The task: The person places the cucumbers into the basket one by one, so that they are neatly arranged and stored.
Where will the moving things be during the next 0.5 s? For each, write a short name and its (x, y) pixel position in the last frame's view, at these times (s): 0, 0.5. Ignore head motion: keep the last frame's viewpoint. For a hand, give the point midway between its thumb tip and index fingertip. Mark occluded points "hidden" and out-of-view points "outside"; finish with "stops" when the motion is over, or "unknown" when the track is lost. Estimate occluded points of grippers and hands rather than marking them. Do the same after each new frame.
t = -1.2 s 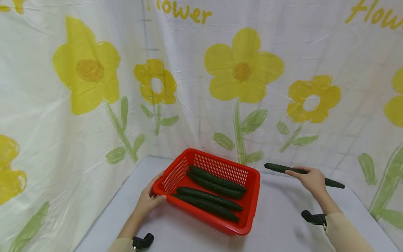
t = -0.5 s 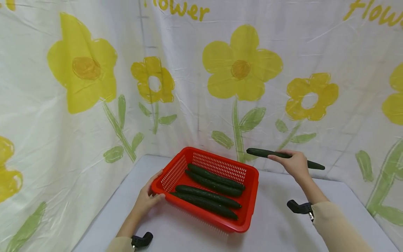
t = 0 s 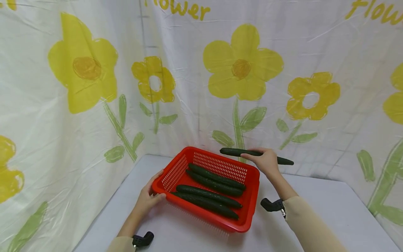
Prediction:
long dark green cucumber: (257, 155) (229, 156)
right hand: (241, 153) (213, 154)

